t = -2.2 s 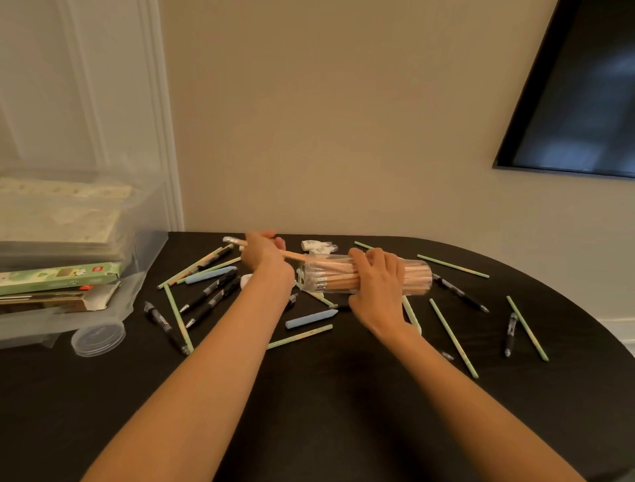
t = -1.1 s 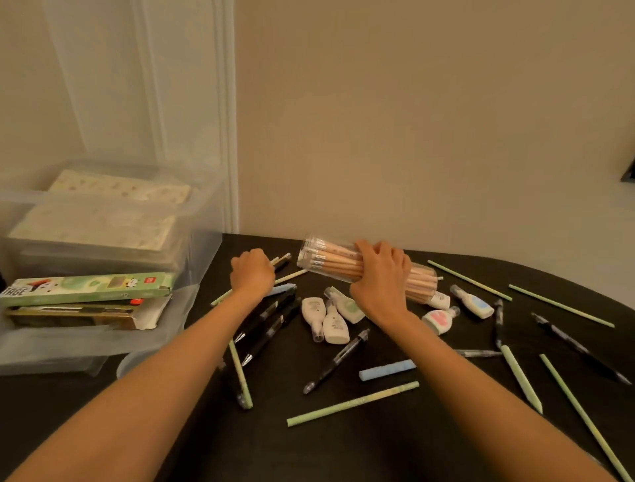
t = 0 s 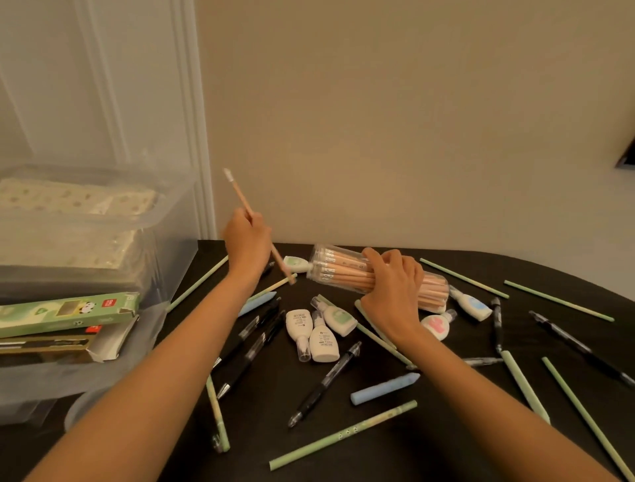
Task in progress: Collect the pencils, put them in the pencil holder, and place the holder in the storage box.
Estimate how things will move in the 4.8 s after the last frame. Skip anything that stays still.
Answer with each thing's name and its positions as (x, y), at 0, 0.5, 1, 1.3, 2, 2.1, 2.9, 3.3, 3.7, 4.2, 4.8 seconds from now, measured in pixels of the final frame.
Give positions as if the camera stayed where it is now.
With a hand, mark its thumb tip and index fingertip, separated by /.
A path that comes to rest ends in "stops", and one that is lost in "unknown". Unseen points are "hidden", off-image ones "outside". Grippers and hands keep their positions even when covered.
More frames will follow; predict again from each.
clear cylindrical pencil holder: (378, 280) (480, 331) (506, 375) (486, 376) (446, 367) (438, 368) (303, 350) (381, 361) (398, 356) (402, 361) (396, 366)
round translucent lid: (84, 407) (84, 407) (84, 407) (84, 407) (84, 407) (84, 407) (211, 386) (287, 373) (310, 382) (309, 386) (296, 393)
wooden pencil with eraser: (259, 226) (343, 262) (450, 345) hidden hidden hidden hidden hidden hidden hidden hidden
left hand: (255, 211)/(262, 215) (324, 251)/(324, 244) (430, 310)/(430, 304) (413, 294)/(385, 259) (389, 334)/(382, 310) (372, 326)/(362, 296) (170, 372)/(151, 336) (290, 313)/(300, 341) (325, 340)/(324, 337) (325, 355)/(318, 340) (309, 345)/(305, 349)
right hand: (365, 289)/(364, 246) (460, 342)/(470, 287) (481, 387)/(491, 322) (464, 383)/(477, 322) (405, 378)/(429, 311) (385, 379)/(410, 315) (275, 371)/(287, 305) (359, 385)/(364, 324) (379, 378)/(379, 325) (376, 381)/(378, 333) (377, 385)/(378, 338)

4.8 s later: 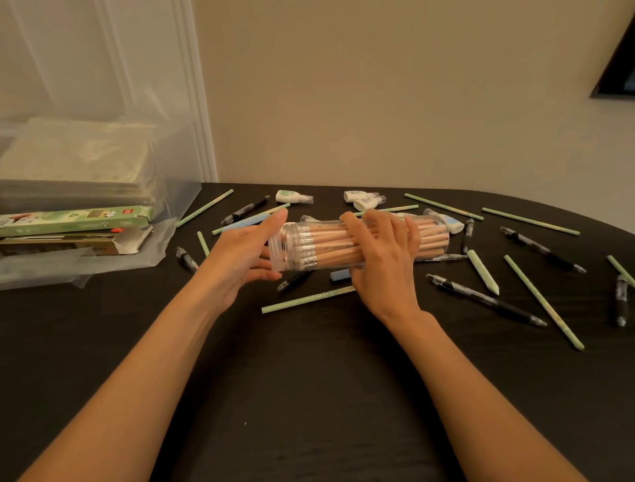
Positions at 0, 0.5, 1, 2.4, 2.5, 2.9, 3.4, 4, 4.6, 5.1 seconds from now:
clear cylindrical pencil holder: (363, 241) (366, 243) (363, 245) (364, 246) (364, 246) (366, 243) (339, 199) (265, 75) (150, 68) (158, 84)
round translucent lid: (278, 247) (285, 252) (283, 252) (288, 247) (287, 247) (290, 245) (282, 183) (239, 9) (217, 50) hidden
left hand: (287, 210)/(287, 226) (302, 231)/(301, 224) (295, 220)/(295, 227) (308, 220)/(291, 195) (289, 209)/(293, 221) (298, 217)/(295, 221) (298, 182)/(291, 160) outside (117, 70)/(130, 45) (132, 94)/(95, 92)
right hand: (350, 263)/(346, 214) (350, 269)/(343, 220) (350, 267)/(340, 219) (351, 265)/(346, 217) (350, 266)/(342, 218) (352, 264)/(344, 217) (328, 219)/(323, 183) (233, 61)/(253, 53) (168, 33)/(235, 53) (176, 89)/(183, 68)

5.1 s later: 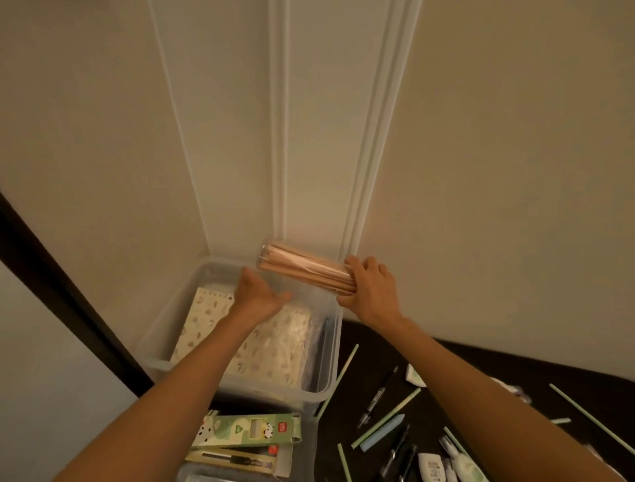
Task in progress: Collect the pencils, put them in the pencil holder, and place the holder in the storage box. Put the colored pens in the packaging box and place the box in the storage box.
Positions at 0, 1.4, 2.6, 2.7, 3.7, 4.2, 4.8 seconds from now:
clear cylindrical pencil holder: (316, 270) (256, 281) stops
left hand: (294, 292)/(255, 269) (293, 321)/(289, 316) outside outside outside outside outside
right hand: (338, 291)/(344, 256) (349, 320)/(352, 297) outside outside outside outside outside

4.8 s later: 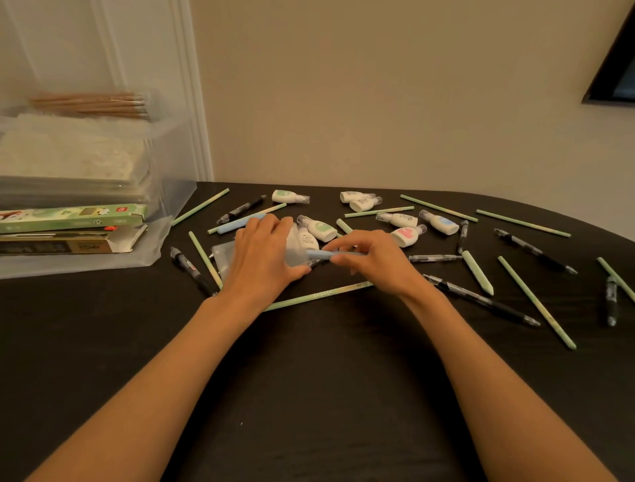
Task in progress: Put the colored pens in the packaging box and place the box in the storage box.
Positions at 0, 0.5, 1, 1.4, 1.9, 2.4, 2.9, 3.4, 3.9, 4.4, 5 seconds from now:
clear plastic pen packaging box: (258, 255) (259, 256) (253, 254) (230, 236) (203, 201) (195, 198) (206, 200) (216, 204) (222, 200) (220, 203) (176, 199)
light blue highlighter pen: (331, 255) (316, 255) (310, 245) (277, 245) (248, 207) (240, 201) (246, 209) (254, 207) (262, 208) hidden hidden
left hand: (314, 259)/(295, 207) (313, 262)/(297, 208) (312, 252)/(291, 198) (289, 243)/(270, 193) (265, 208)/(239, 169) (255, 204)/(230, 176) (266, 218)/(254, 174) (272, 219)/(259, 186) (278, 215)/(274, 169) (276, 218)/(270, 175) (221, 195)/(196, 182)
right hand: (330, 254)/(320, 247) (337, 257)/(321, 240) (326, 239)/(317, 237) (286, 241)/(277, 239) (284, 210)/(264, 212) (262, 193)/(246, 195) (259, 210)/(249, 205) (263, 202)/(258, 201) (272, 207)/(261, 198) (271, 216)/(261, 210) (261, 212)/(251, 205)

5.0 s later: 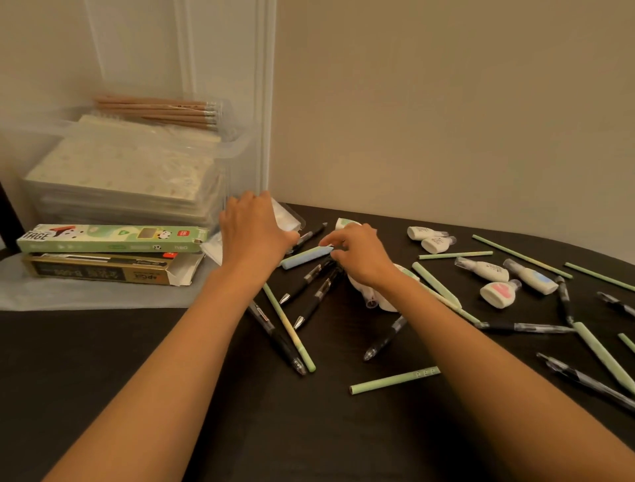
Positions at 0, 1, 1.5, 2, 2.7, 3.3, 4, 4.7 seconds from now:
clear plastic pen packaging box: (253, 234) (331, 259) (379, 301) (385, 307) (399, 287) (392, 269) (423, 284) (447, 300)
light blue highlighter pen: hidden hidden (421, 315) (427, 321) (435, 292) hidden hidden (478, 308)
light blue highlighter pen: (307, 256) (392, 260) (439, 317) (442, 323) hidden hidden hidden hidden
light green highlighter pen: (437, 284) (437, 284) (437, 284) (437, 284) (437, 284) (450, 270) (486, 273) (470, 293)
left hand: (296, 228)/(269, 209) (385, 272)/(381, 216) (435, 320)/(426, 247) (447, 328)/(430, 252) (463, 303)/(439, 242) (443, 278)/(422, 247) (476, 304)/(458, 265) (500, 324)/(481, 280)
right hand: (331, 248)/(319, 238) (395, 252)/(386, 249) (439, 299)/(438, 297) (440, 305)/(431, 300) (484, 280)/(471, 269) (477, 266)/(470, 275) (531, 272)/(524, 267) (527, 293)/(494, 277)

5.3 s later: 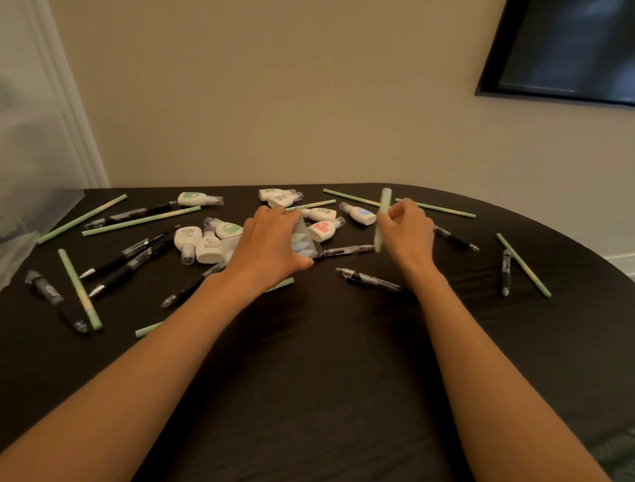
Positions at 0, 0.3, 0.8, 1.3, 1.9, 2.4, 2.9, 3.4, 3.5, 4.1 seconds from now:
clear plastic pen packaging box: (273, 244) (274, 242) (286, 250) (290, 249) (305, 243) (315, 248) stops
light blue highlighter pen: (304, 248) hidden hidden hidden (307, 273) (330, 253) (336, 255) stops
light green highlighter pen: hidden hidden hidden (313, 237) (312, 245) (311, 252) stops
light green highlighter pen: (382, 219) (321, 221) (316, 228) (303, 228) (302, 241) (302, 253) stops
left hand: (316, 256)/(303, 215) (312, 250)/(293, 214) (330, 263)/(319, 221) (334, 245)/(311, 207) (340, 226)/(290, 171) (310, 219)/(305, 209) (315, 218)/(318, 213) (309, 216)/(307, 210) (309, 215)/(307, 210) (298, 209)/(302, 203)
right hand: (380, 211)/(384, 214) (333, 217)/(327, 223) (331, 221)/(340, 208) (327, 209)/(302, 215) (318, 268)/(305, 247) (336, 223)/(314, 213) (334, 210)/(323, 202) (328, 205)/(322, 204) (328, 206)/(320, 204) (325, 220)/(327, 217)

